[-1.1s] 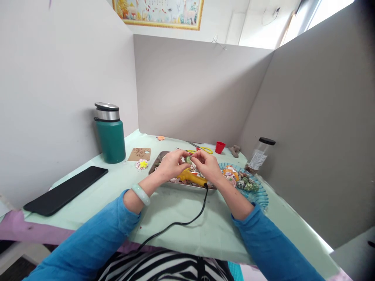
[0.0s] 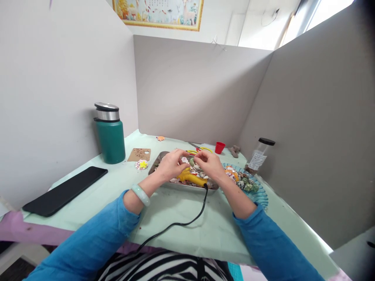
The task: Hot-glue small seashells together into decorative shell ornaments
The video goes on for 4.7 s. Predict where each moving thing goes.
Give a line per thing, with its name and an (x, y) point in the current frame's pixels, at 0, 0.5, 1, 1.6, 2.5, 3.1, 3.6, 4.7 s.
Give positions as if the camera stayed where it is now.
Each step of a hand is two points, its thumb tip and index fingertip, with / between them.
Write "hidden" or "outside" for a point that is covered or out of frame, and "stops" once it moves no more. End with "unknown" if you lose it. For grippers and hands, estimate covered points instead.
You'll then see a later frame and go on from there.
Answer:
left hand: (189, 164)/(190, 157) (192, 160)/(190, 157) (191, 155)/(188, 162) (193, 164)/(189, 158) (190, 157)/(189, 160) stops
right hand: (196, 159)/(196, 161) (197, 153)/(197, 157) (195, 160)/(192, 161) (194, 160)/(194, 162) (193, 158)/(191, 159) (191, 161)/(190, 158) (191, 161)/(191, 152) (191, 160)/(189, 155)

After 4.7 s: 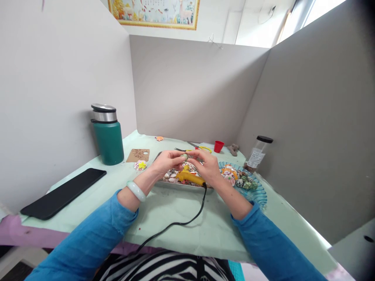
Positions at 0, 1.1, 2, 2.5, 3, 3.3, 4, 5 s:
right hand: (189, 159)/(187, 154) (192, 157)/(187, 154) (193, 158)/(187, 150) (193, 157)/(189, 153) (192, 156)/(190, 155) (192, 157)/(188, 156) (193, 157)/(192, 161) (193, 159)/(193, 162)

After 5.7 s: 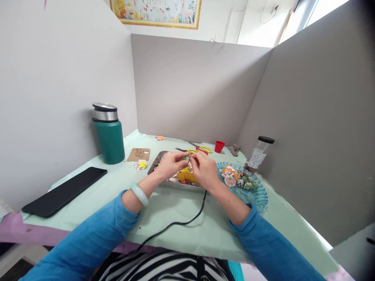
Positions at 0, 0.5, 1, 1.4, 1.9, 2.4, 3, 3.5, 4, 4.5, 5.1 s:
left hand: (189, 163)/(191, 155) (189, 159)/(190, 151) (189, 161)/(190, 152) (188, 162)/(190, 154) (189, 155)/(189, 153) (189, 154)/(190, 160) (192, 162)/(192, 156) (191, 163)/(191, 155) (191, 162)/(190, 156) (189, 158)/(189, 154) (185, 151)/(190, 152)

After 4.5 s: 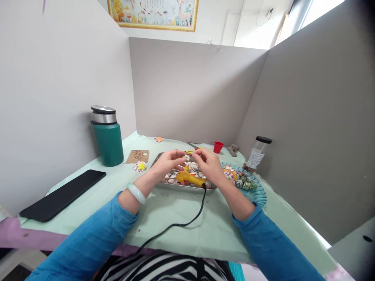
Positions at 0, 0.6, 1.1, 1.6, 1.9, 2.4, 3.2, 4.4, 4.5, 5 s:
left hand: (188, 159)/(188, 155) (183, 152)/(189, 153) (188, 156)/(189, 155) (187, 161)/(186, 153) (187, 161)/(188, 151) (186, 157)/(189, 153) (185, 157)/(188, 153) (182, 161)/(183, 162) stops
right hand: (195, 155)/(193, 158) (191, 158)/(188, 157) (191, 159)/(190, 162) (191, 159)/(189, 158) (191, 159)/(188, 157) (191, 159)/(190, 159) (188, 161)/(190, 153) (188, 161)/(186, 156) (189, 160)/(187, 157) (188, 163)/(186, 156)

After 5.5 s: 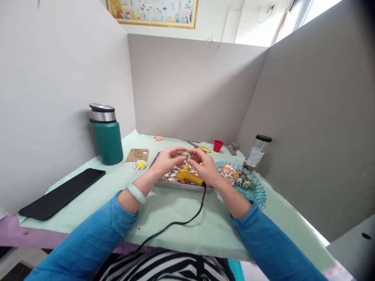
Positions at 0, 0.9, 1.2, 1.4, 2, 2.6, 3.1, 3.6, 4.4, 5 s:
left hand: (188, 157)/(188, 151) (188, 158)/(188, 151) (188, 157)/(188, 151) (187, 156)/(187, 151) (184, 156)/(183, 155) (184, 157)/(186, 158) (183, 156)/(182, 157) (185, 157)/(183, 159) stops

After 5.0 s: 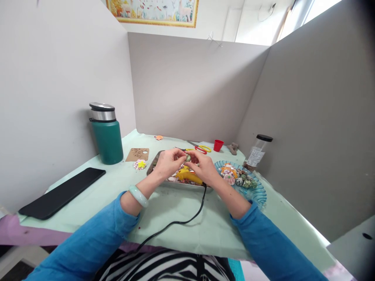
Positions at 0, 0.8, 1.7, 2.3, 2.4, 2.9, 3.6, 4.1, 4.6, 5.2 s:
small green seashell: (188, 158) (187, 158) (187, 158) (186, 158) (186, 157) (180, 151) (172, 144) (175, 146) stops
yellow hot glue gun: (188, 176) (188, 176) (188, 176) (188, 176) (188, 176) (188, 176) (206, 143) (196, 152) stops
left hand: (186, 158)/(185, 159) (186, 157)/(184, 158) (186, 157)/(183, 158) (186, 157)/(181, 156) (186, 157)/(182, 155) (179, 152)/(179, 149) (170, 144)/(169, 142) (173, 145)/(173, 142) (176, 146)/(175, 143) (177, 146)/(176, 143)
right hand: (186, 163)/(185, 154) (186, 162)/(185, 157) (186, 162)/(185, 157) (186, 162)/(184, 157) (186, 162)/(184, 155) (186, 173)/(191, 169) (201, 153)/(200, 153) (192, 162)/(188, 162) stops

